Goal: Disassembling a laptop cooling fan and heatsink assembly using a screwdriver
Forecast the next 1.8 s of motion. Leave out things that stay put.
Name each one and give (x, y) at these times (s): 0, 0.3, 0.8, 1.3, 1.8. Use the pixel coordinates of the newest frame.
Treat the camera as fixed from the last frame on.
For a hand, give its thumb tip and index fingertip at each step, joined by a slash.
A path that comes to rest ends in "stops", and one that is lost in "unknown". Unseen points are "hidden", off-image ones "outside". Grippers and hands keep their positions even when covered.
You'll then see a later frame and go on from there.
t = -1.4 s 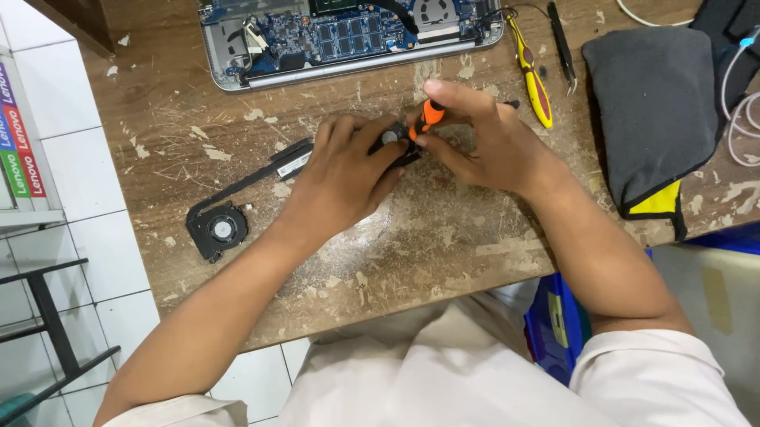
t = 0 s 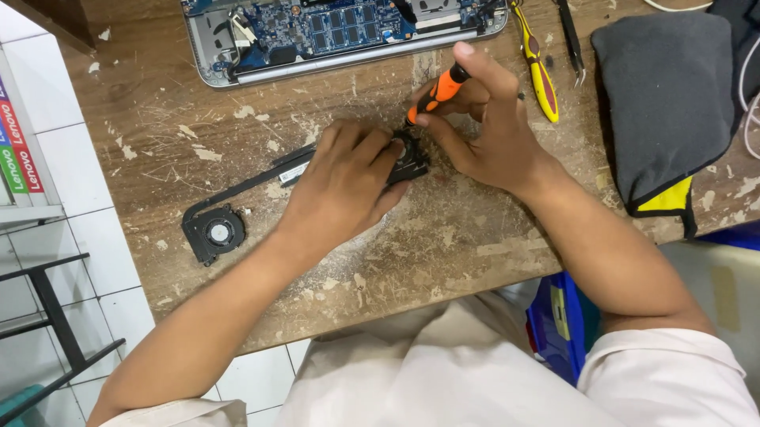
orange and black screwdriver: (437, 94) (432, 97) (428, 98) (427, 107) (424, 108)
left hand: (410, 187)/(397, 150) (406, 189)/(397, 152) (389, 180)/(396, 148) (377, 173)/(395, 154) (375, 170)/(396, 147)
right hand: (424, 120)/(460, 61) (418, 121)/(452, 64) (416, 120)/(449, 66) (421, 127)/(444, 86) (419, 131)/(436, 77)

